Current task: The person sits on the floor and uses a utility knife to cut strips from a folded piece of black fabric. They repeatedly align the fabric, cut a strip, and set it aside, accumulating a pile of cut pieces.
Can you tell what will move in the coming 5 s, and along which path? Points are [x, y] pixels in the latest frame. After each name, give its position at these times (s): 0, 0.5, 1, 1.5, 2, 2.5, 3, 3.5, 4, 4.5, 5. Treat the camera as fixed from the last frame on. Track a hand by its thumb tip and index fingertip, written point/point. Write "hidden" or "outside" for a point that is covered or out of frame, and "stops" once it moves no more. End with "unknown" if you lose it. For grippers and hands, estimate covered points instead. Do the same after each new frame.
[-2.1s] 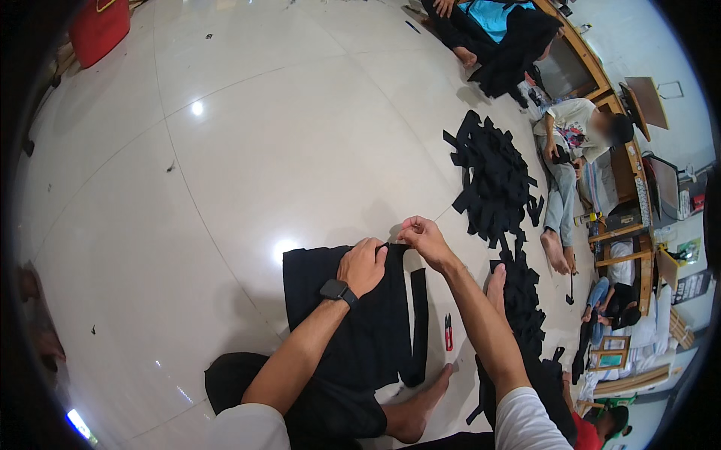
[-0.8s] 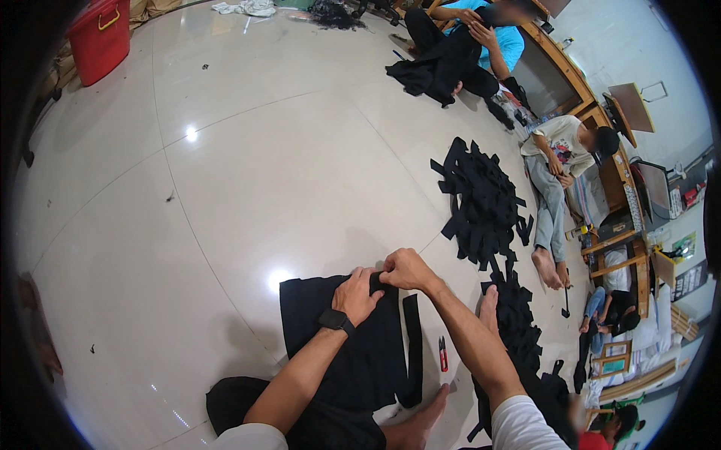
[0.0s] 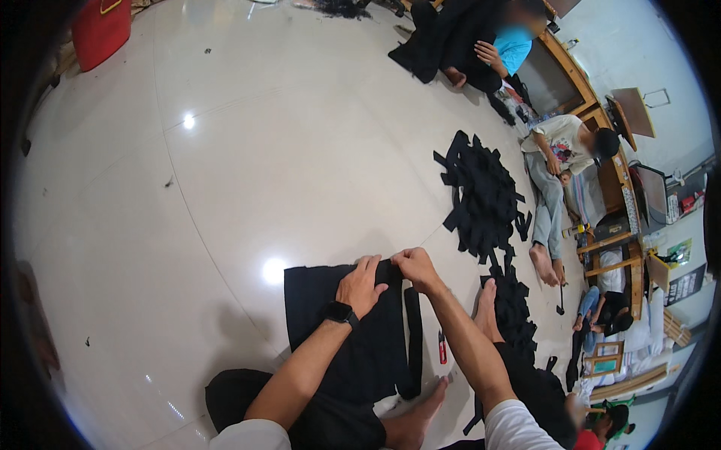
left hand: [384, 287]/[378, 257] [382, 266]/[375, 264] [381, 266]/[376, 264] [386, 266]/[382, 260] [385, 267]/[383, 271] [377, 254]/[378, 261] [381, 258]/[380, 263] [384, 267]/[381, 263] [393, 278]/[387, 264] [393, 280]/[389, 274] [391, 276]/[388, 271]

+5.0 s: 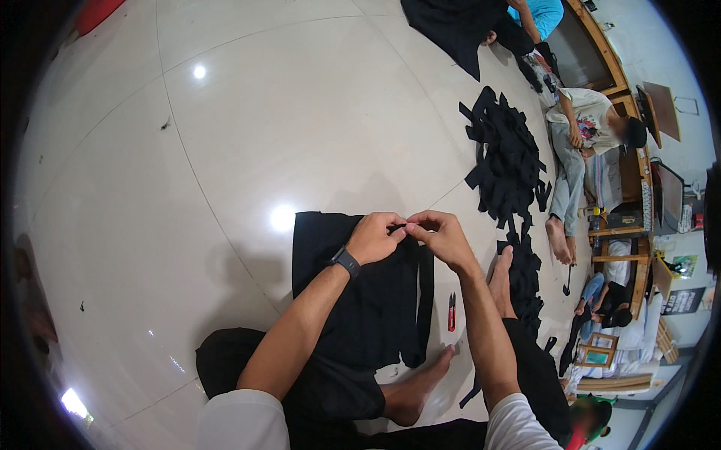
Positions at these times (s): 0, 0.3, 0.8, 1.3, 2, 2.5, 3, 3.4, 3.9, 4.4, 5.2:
black fabric piece: [358, 289] [359, 289] [359, 290] [358, 291] [374, 278] [390, 284] [366, 266] [371, 258] [337, 218] [329, 214] [329, 215]
left hand: [406, 230]/[403, 225] [408, 237]/[403, 227] [406, 244]/[401, 229] [404, 246]/[398, 225] [415, 287]/[429, 258] [368, 350]/[384, 309] [346, 318]/[364, 294] [347, 309]/[368, 266] [330, 232]/[324, 192] [318, 228]/[312, 180] [321, 228]/[303, 176]
right hand: [412, 225]/[412, 222] [413, 222]/[413, 219] [417, 217]/[417, 224] [424, 188]/[422, 197] [424, 236]/[427, 238] [459, 229]/[460, 238] [474, 229]/[469, 230] [439, 274]/[440, 276] [416, 289]/[416, 304] [510, 287]/[506, 303] [395, 277]/[399, 276]

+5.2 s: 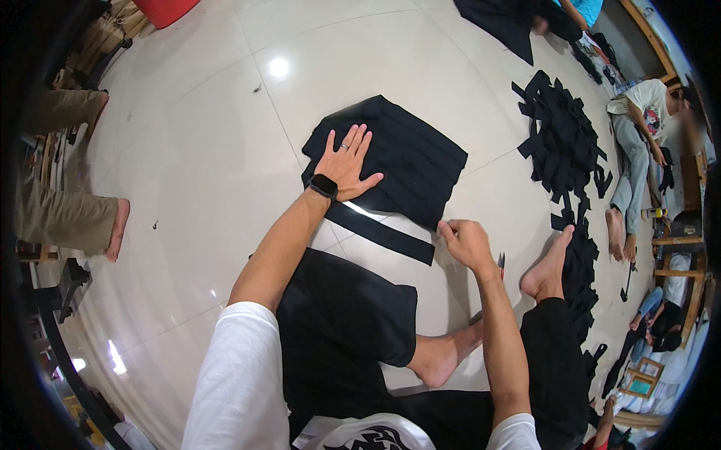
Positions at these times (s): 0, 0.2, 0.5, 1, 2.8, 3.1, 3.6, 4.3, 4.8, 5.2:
black fabric piece: [386, 163] [385, 167] [385, 167] [386, 166] hidden [384, 167] [392, 165] [407, 171] [401, 171] [399, 175]
right hand: [441, 224]/[447, 227] [444, 234]/[453, 251] [481, 255]/[490, 276] [554, 280]/[564, 291] [475, 262]/[484, 269] [511, 285]/[517, 285] [419, 254]/[409, 269] [447, 244]/[452, 258] [456, 255]/[463, 268] [452, 260]/[460, 275]

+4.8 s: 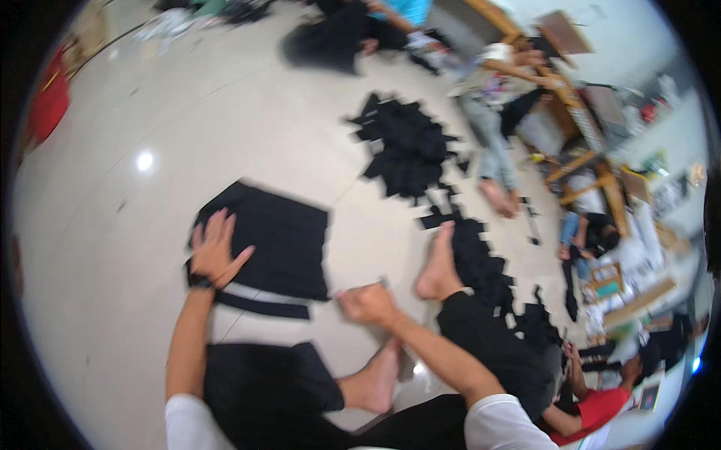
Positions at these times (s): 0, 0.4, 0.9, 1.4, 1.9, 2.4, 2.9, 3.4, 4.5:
left hand: [252, 250]/[231, 215] [255, 252]/[232, 217] [245, 286]/[217, 228] [251, 276]/[228, 229] [241, 275]/[230, 220] [248, 278]/[227, 231] [241, 260]/[226, 221] [241, 246]/[228, 214] unknown
right hand: [342, 297]/[356, 305] [342, 302]/[357, 312] [329, 280]/[325, 275] [302, 282]/[321, 293] [302, 292]/[328, 292] [312, 293]/[332, 297] [324, 289]/[333, 305] [323, 303]/[335, 317] [433, 315]/[447, 326]

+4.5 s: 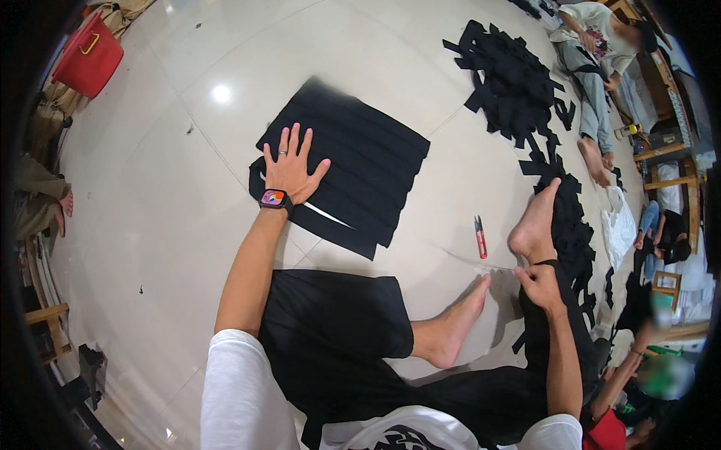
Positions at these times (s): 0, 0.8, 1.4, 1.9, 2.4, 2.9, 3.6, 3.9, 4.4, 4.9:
clump of black thread scraps: hidden hidden [537, 418] [537, 418] [514, 404] [552, 418] [570, 415] stops
right hand: [517, 269]/[527, 284] [589, 317]/[543, 294] [540, 353]/[546, 334] [563, 377]/[567, 373] [502, 391]/[511, 396] [551, 409]/[550, 409] [495, 422]/[496, 416] [553, 420]/[550, 415] [552, 435]/[550, 433] [562, 415]/[558, 414]

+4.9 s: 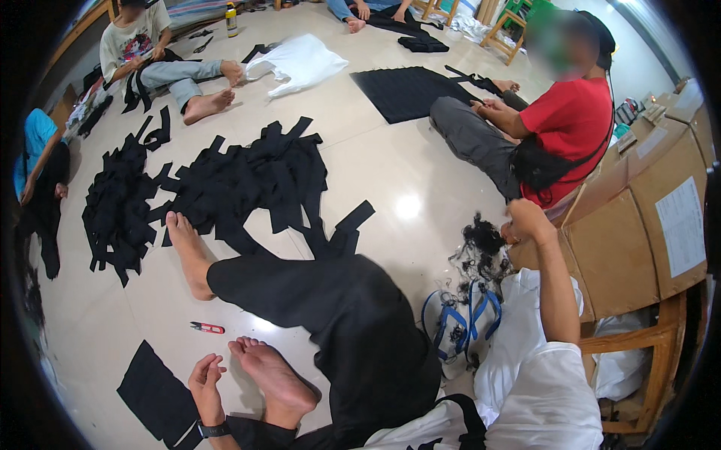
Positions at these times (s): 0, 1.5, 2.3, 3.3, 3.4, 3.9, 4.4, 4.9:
black fabric piece: [157, 395] [157, 395] [157, 395] [157, 395] [157, 395] [146, 431] [146, 432] [138, 430]
left hand: [212, 364]/[212, 357] [202, 384]/[205, 380] [208, 381]/[211, 377] [185, 399]/[187, 394] [188, 395]/[190, 389] [189, 413]/[165, 406] [193, 400]/[161, 393] [163, 413]/[150, 402]
right hand: [493, 218]/[493, 218] [378, 204]/[377, 198] [509, 194]/[511, 180] [477, 239]/[459, 231] [466, 245]/[454, 236] [386, 256]/[384, 235] [202, 358]/[197, 347] [226, 415]/[220, 413]

